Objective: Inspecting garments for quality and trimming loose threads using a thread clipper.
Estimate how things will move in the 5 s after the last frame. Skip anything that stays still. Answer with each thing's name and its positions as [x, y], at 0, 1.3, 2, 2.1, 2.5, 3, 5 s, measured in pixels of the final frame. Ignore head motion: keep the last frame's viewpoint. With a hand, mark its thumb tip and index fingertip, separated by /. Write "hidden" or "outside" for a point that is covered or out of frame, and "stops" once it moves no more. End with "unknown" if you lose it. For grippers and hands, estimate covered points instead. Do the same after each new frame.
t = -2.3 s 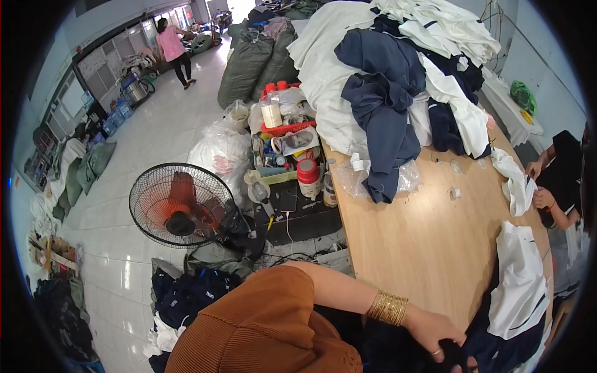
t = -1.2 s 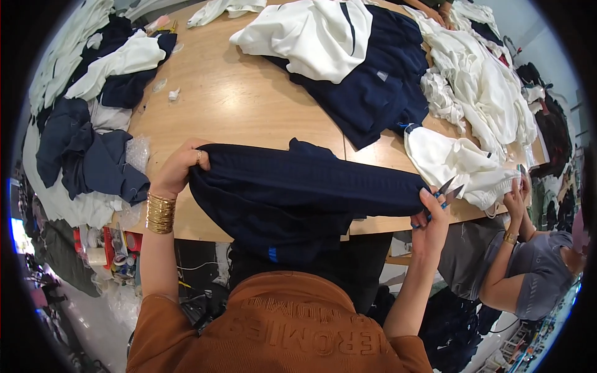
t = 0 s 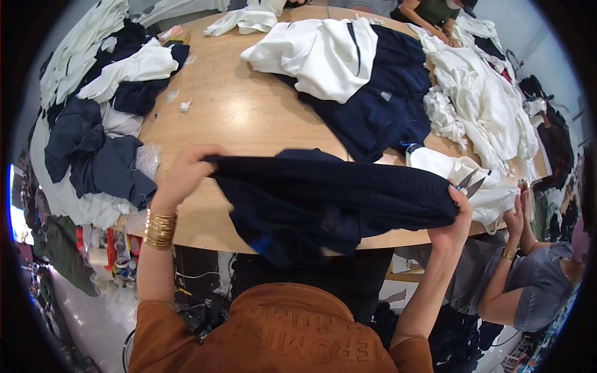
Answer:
navy garment with blue stripe: [312, 200] [301, 199] [305, 198] [307, 195] [318, 194] [317, 187] [308, 198]
blue thread clipper: [465, 188] [447, 205] [389, 230] [386, 232] [392, 234] [374, 240] [398, 171]
left hand: [208, 171]/[229, 155] [230, 184]/[246, 174] [327, 192]/[322, 186] [334, 192]/[325, 191] [340, 197]/[335, 203] [346, 210]/[342, 213] [314, 200]/[309, 200]
right hand: [451, 188]/[446, 183] [432, 206]/[435, 202] [376, 221]/[380, 220] [374, 227]/[377, 224] [370, 229]/[369, 223] [351, 235]/[357, 226] [440, 132]/[445, 129]

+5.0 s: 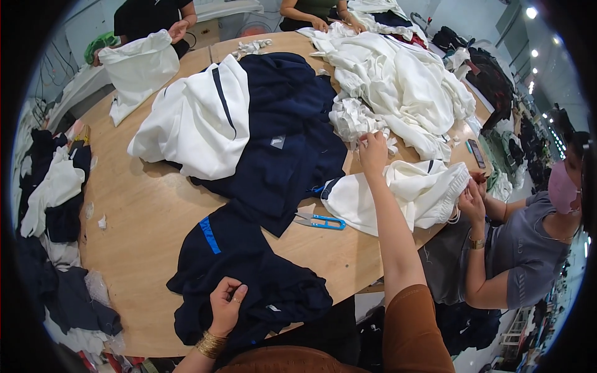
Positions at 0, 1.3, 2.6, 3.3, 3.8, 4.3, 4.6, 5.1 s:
white fabric strip: hidden [374, 62] [304, 334] [312, 336] [318, 338] [471, 320] [451, 314] [463, 311]
left hand: [245, 288]/[242, 289] [240, 285]/[224, 269] [236, 283]/[237, 270] [267, 300]/[260, 283] [290, 303]/[287, 294] [274, 280]/[270, 274] [273, 282]/[270, 277] [277, 284]/[275, 276]
right hand: [359, 143]/[363, 137] [423, 3]/[417, 7] [327, 347]/[314, 328] [279, 305]/[275, 297] [324, 312]/[326, 292] [493, 304]/[504, 304] [497, 303]/[501, 300] [500, 297]/[498, 293]

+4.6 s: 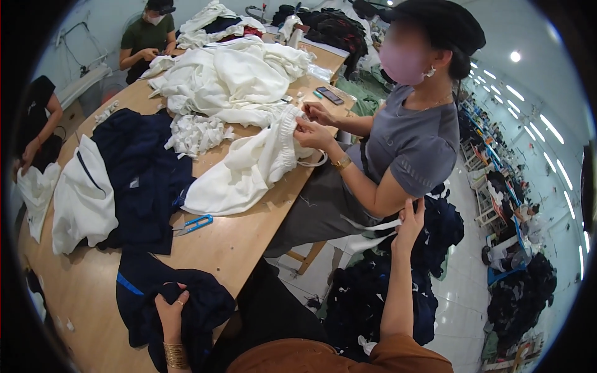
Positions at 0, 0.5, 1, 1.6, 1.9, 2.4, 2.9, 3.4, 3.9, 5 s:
white fabric strip: [371, 235] [382, 226] [403, 225] [392, 225] [391, 226] [353, 252] [257, 285] [338, 299] [491, 288] hidden
left hand: [186, 293]/[182, 290] [188, 292]/[184, 286] [188, 293]/[183, 287] [187, 292]/[182, 285] [186, 293]/[181, 286] [186, 293]/[180, 286] [212, 313]/[202, 277] [220, 306]/[214, 289] [215, 304]/[213, 286] [207, 306]/[197, 282]
right hand: [410, 198]/[418, 193] [410, 191]/[409, 190] [416, 194]/[418, 190] [417, 198]/[413, 206] [414, 200]/[401, 207] [366, 242]/[363, 245] [224, 306]/[214, 297] [216, 294]/[203, 286] unknown

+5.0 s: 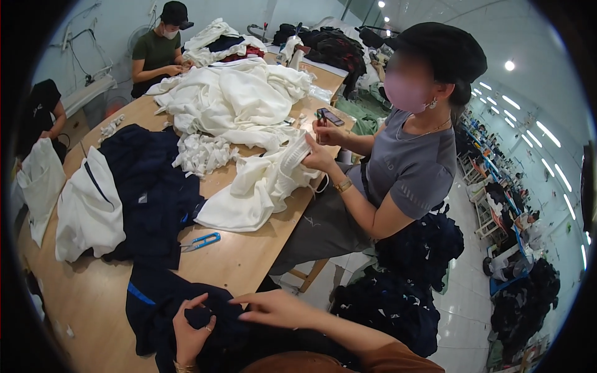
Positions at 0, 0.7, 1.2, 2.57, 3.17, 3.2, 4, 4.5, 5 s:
navy garment with blue stripe: [187, 317] [174, 321] [158, 341] [175, 324] [174, 326] [172, 328] [177, 335] [177, 342] [168, 322]
white fabric strip: hidden outside [224, 333] [194, 322] [191, 317] [188, 319] [198, 333] [178, 315] [182, 331]
left hand: [214, 320]/[205, 298] [162, 341]/[145, 335] [168, 329]/[171, 330] [188, 330]/[180, 317] [210, 332]/[201, 320] [211, 331]/[202, 317] [188, 329]/[194, 331] [169, 307]/[164, 306] [191, 333]/[192, 330]
right hand: [244, 318]/[232, 299] [141, 360]/[140, 345] [210, 317]/[213, 309] [188, 316]/[189, 312] [200, 324]/[201, 321] [200, 319]/[203, 316] [199, 334]/[204, 330] [177, 309]/[183, 304] [179, 326]/[188, 330]

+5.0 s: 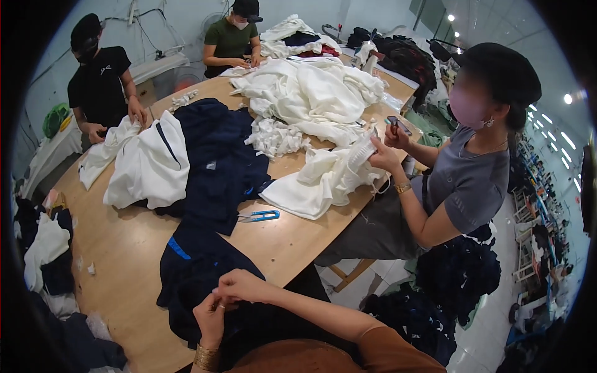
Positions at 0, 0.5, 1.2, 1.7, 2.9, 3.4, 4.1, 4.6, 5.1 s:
navy garment with blue stripe: [205, 280] [202, 283] [193, 289] [196, 287] [194, 277] [195, 286] [196, 290] [203, 287] [223, 275]
white fabric strip: [216, 292] [207, 289] [236, 280] [245, 271] [218, 290] [226, 293] [250, 287] [253, 287] [210, 294]
left hand: [224, 296]/[225, 294] [220, 293]/[226, 294] [226, 291]/[232, 293] [223, 293]/[220, 294] [224, 298]/[224, 300] [232, 303]/[227, 295] [237, 292]/[243, 296] [234, 304]/[226, 300] [214, 290]/[208, 274]
right hand: [216, 286]/[223, 292] [224, 285]/[224, 292] [249, 297]/[258, 293] [259, 199]/[267, 216] [234, 299]/[231, 295] [240, 300]/[238, 295] [249, 294]/[245, 286] [269, 277]/[270, 274] [263, 315]/[257, 259]

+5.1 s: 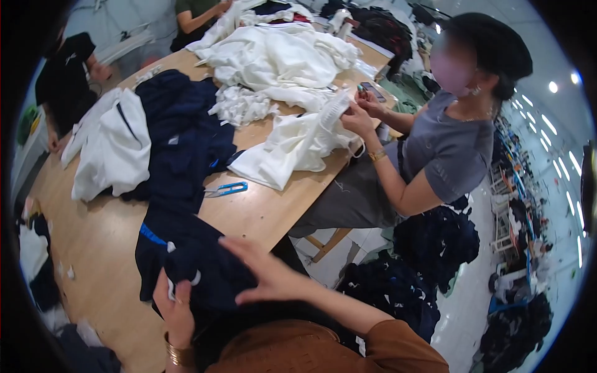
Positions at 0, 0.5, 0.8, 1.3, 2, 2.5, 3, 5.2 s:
navy garment with blue stripe: [191, 261] [360, 268] [344, 340] [347, 357] [347, 357] hidden hidden hidden
blue thread clipper: [227, 189] [227, 189] [227, 189] [227, 189] [227, 189] [227, 189] [227, 189] [209, 251]
white fabric strip: [182, 283] [361, 196] [366, 280] [364, 342] hidden hidden hidden hidden
white garment with navy stripe: [110, 147] [110, 147] [110, 147] [110, 147] [110, 147] [110, 147] [110, 147] [119, 293]
left hand: [184, 279]/[177, 262] [273, 275]/[273, 249] [267, 277]/[273, 266] [261, 273]/[266, 266] [267, 275]/[270, 269] [269, 278]/[271, 272] [272, 279]/[274, 272] unknown
right hand: [240, 300]/[226, 239] [369, 271]/[355, 255] [344, 324]/[351, 324] [380, 370]/[392, 366] [325, 323]/[327, 324] [332, 257]/[329, 256] [367, 224]/[355, 225] [193, 264]/[193, 257]

